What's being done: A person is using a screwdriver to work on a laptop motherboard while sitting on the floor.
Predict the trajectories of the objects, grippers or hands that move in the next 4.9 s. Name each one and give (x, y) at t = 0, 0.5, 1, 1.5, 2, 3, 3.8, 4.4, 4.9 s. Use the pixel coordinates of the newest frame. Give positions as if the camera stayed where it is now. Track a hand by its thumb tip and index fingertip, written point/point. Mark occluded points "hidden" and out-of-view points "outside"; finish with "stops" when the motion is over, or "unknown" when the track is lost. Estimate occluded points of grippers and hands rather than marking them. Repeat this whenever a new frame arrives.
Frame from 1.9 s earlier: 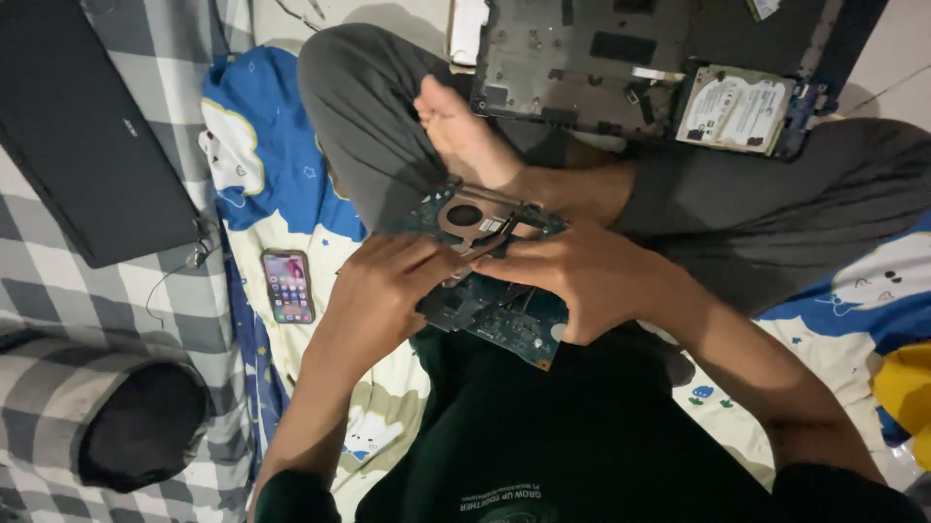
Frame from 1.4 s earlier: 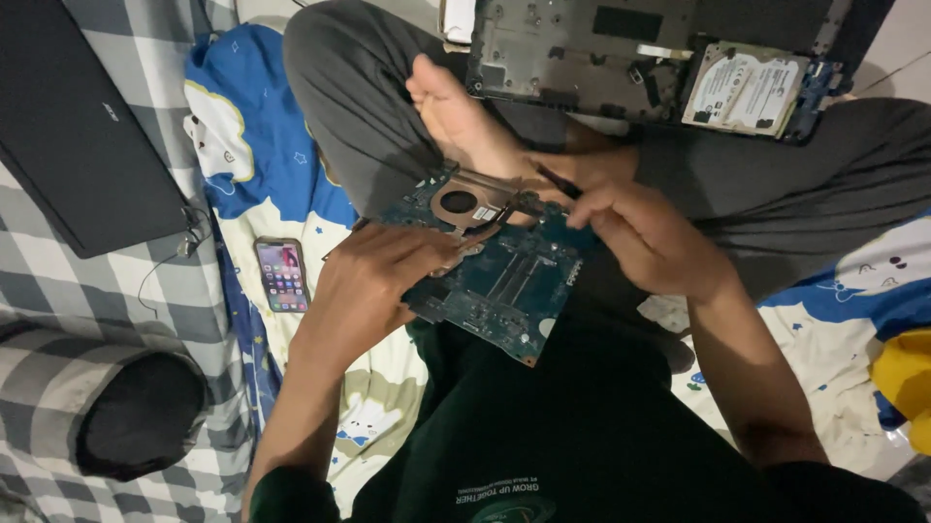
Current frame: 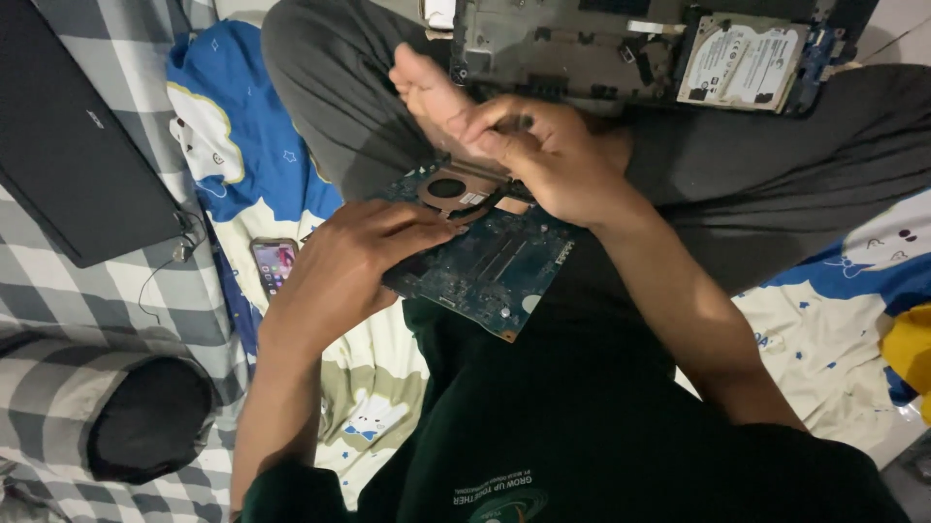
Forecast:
blue laptop motherboard with fan: (457, 250) (458, 245) (458, 246) (478, 254) (498, 256) stops
black precision screwdriver: hidden (493, 136) (489, 137) (557, 131) (573, 159) (561, 172) (560, 166) (553, 164) (549, 170)
left hand: (371, 271)/(456, 233) (373, 271)/(459, 227) (383, 252)/(458, 232) (445, 254)/(490, 229) (461, 251)/(504, 238) (462, 252)/(503, 239) (463, 248)/(502, 237) (465, 252)/(503, 242) (470, 253)/(501, 243)
right hand: (477, 135)/(465, 141) (476, 137)/(475, 123) (470, 145)/(472, 134) (527, 179)/(563, 36) (601, 126)/(588, 131) (573, 154)/(567, 187) (574, 168)/(568, 171) (549, 175)/(565, 182) (530, 175)/(589, 169)

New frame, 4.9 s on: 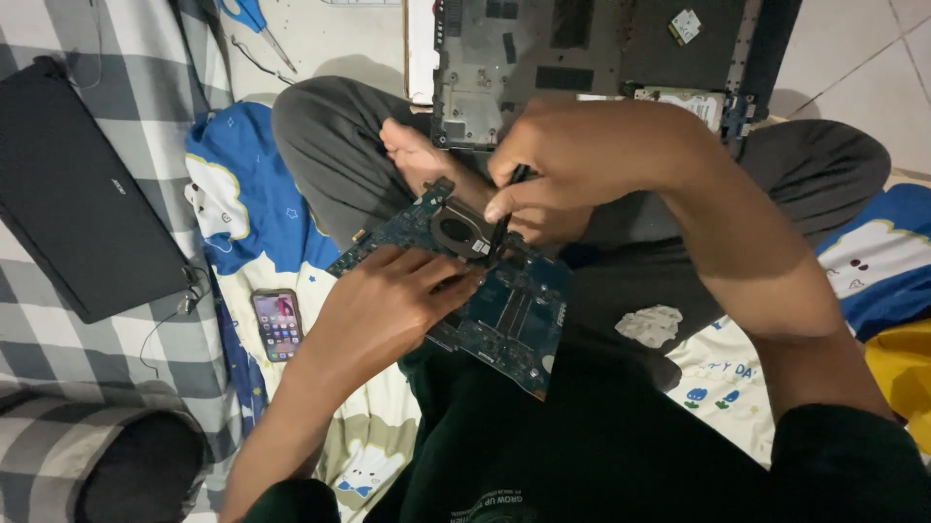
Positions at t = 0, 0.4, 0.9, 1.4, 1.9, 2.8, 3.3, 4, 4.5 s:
left hand: (444, 289)/(471, 279) (439, 287)/(472, 281) (429, 287)/(470, 278) (436, 289)/(471, 277) (431, 285)/(471, 275) (410, 287)/(473, 273) (411, 287)/(471, 274) (427, 287)/(474, 271) (418, 285)/(467, 275)
right hand: (489, 219)/(538, 213) (505, 226)/(508, 230) (499, 229)/(515, 229) (497, 232)/(522, 220) (521, 240)/(512, 220) (515, 225)/(528, 231) (524, 208)/(542, 220) (502, 220)/(504, 207) (509, 210)/(513, 229)

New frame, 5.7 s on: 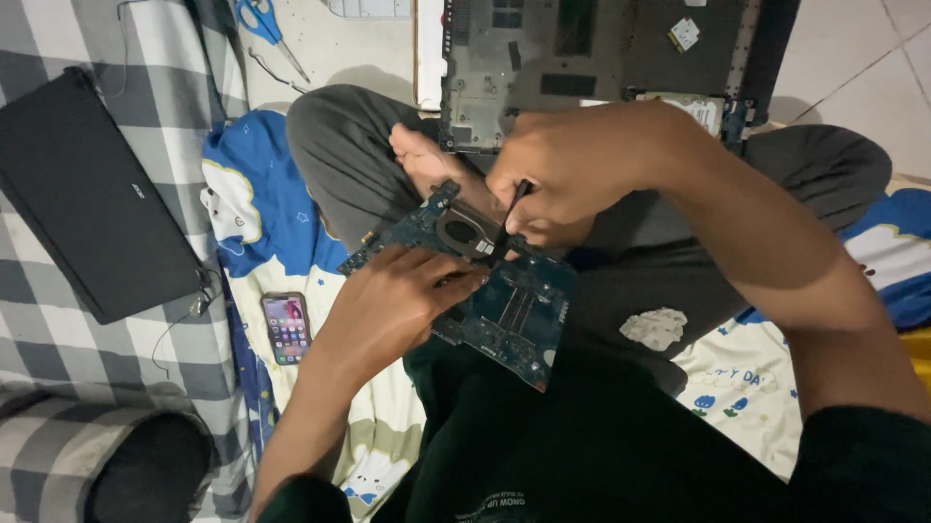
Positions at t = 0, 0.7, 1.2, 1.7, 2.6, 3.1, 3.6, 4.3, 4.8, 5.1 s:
blue laptop motherboard with fan: (467, 286) (533, 332) (510, 247) (457, 231) (438, 252) (431, 259) (429, 269) (428, 272) (473, 272) (485, 265)
black precision screwdriver: (508, 221) (717, 146) (689, 208) (562, 232) (511, 251) (489, 243) (486, 258) (501, 272) (558, 276) (574, 293)
left hand: (421, 285)/(482, 274) (486, 372)/(503, 389) (454, 241)/(396, 168) (386, 264)/(392, 244) (373, 240)/(381, 212) (391, 267)/(400, 217) (391, 314)/(398, 246) (409, 325)/(408, 256) (457, 349)/(472, 253) (475, 342)/(487, 244)
right hand: (504, 222)/(561, 215) (714, 180)/(650, 191) (632, 241)/(636, 244) (545, 259)/(543, 253) (519, 265)/(502, 241) (501, 254)/(484, 230) (494, 269)/(480, 246) (510, 285)/(494, 262) (597, 286)/(587, 273) (608, 317)/(613, 310)

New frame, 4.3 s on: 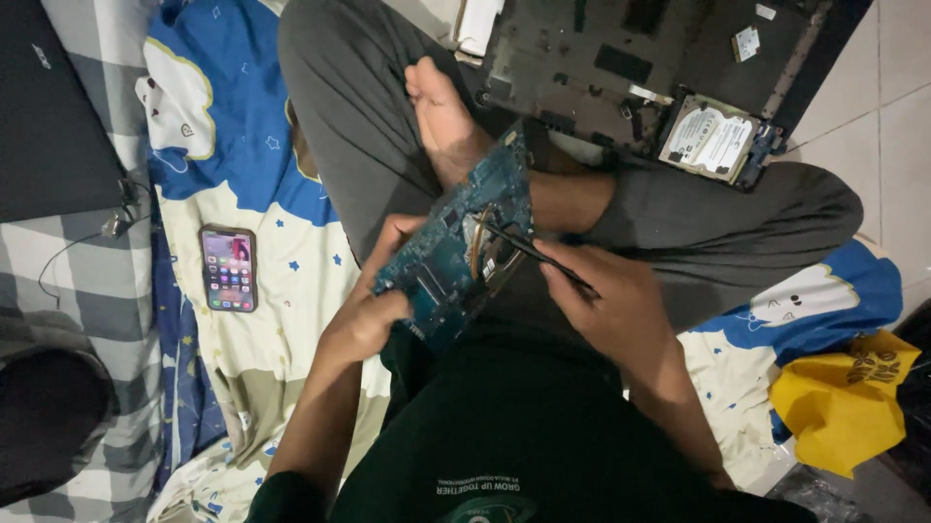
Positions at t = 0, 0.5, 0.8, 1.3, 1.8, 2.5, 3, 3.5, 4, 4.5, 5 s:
blue laptop motherboard with fan: (460, 243) (525, 257) (537, 252) (537, 258) (532, 258) (536, 256) (536, 257) (538, 258) (519, 246) (494, 257) (458, 232)
black precision screwdriver: (538, 257) (590, 271) (585, 288) (604, 283) (596, 291) (602, 287) (605, 289) (609, 289) (618, 288) (618, 259) (528, 272)
left hand: (427, 299)/(439, 220) (494, 337)/(533, 235) (513, 333)/(553, 228) (510, 346)/(545, 239) (503, 351)/(541, 242) (503, 348)/(543, 236) (505, 355)/(543, 246) (498, 357)/(546, 245) (476, 332)/(513, 231) (440, 294)/(458, 203) (490, 264)/(486, 233)
right hand: (546, 273)/(532, 245) (627, 287)/(625, 274) (619, 318)/(619, 311) (625, 297)/(624, 288) (604, 314)/(602, 301) (609, 300)/(613, 280) (608, 299)/(607, 288) (611, 300)/(603, 291) (611, 294)/(602, 286) (624, 263)/(594, 263) (525, 279)/(510, 260)

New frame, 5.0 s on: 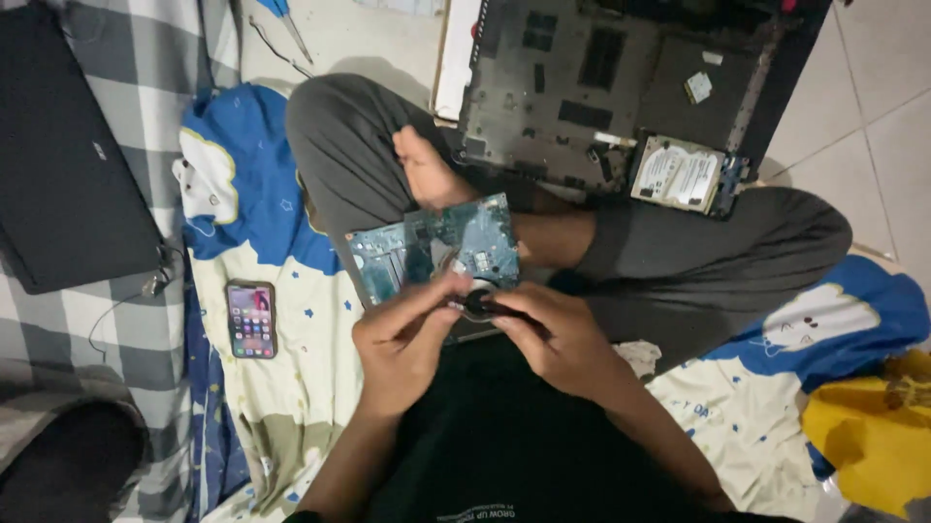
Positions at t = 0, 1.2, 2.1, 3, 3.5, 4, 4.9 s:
blue laptop motherboard with fan: (433, 264) (433, 264) (433, 264) (433, 264) (433, 264) (444, 308) (468, 274)
black precision screwdriver: (502, 311) (572, 266) (596, 269) (597, 270) (578, 282) (532, 298) (535, 321)
left hand: (463, 306)/(456, 278) outside outside/(444, 9) (545, 240)/(560, 248) (535, 258)/(545, 249) (425, 291)/(414, 282) (457, 316)/(455, 290)
right hand: (500, 318)/(485, 301) (563, 272)/(547, 247) (596, 277)/(575, 255) (604, 282)/(599, 253) (573, 289)/(567, 263) (515, 299)/(513, 286) (535, 331)/(527, 311)

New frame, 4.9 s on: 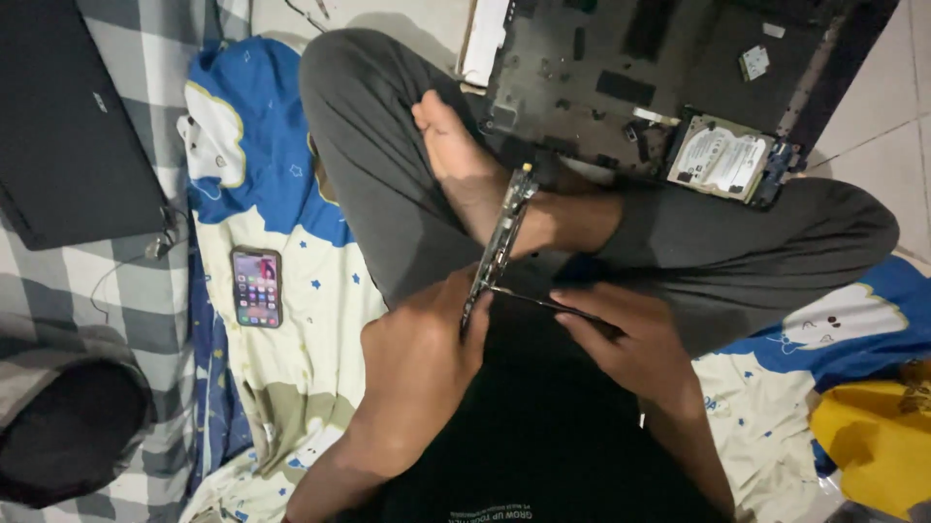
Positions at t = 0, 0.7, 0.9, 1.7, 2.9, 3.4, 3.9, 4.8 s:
blue laptop motherboard with fan: (495, 254) (519, 262) (518, 262) (509, 257) stops
black precision screwdriver: (561, 308) (578, 319) (580, 320) (580, 332) (581, 326) (578, 326) (576, 327) (569, 326)
left hand: (481, 299)/(479, 270) (509, 320)/(500, 278) (505, 315)/(501, 279) (497, 303)/(497, 281) (503, 306)/(496, 279) (504, 304)/(497, 301) (504, 302)/(497, 293) (502, 301)/(493, 302)
right hand: (560, 318)/(554, 296) (584, 329)/(579, 304) (587, 333)/(581, 305) (580, 345)/(589, 330) (584, 334)/(583, 339) (577, 335)/(585, 349) (573, 343)/(573, 328) (562, 339)/(573, 329)

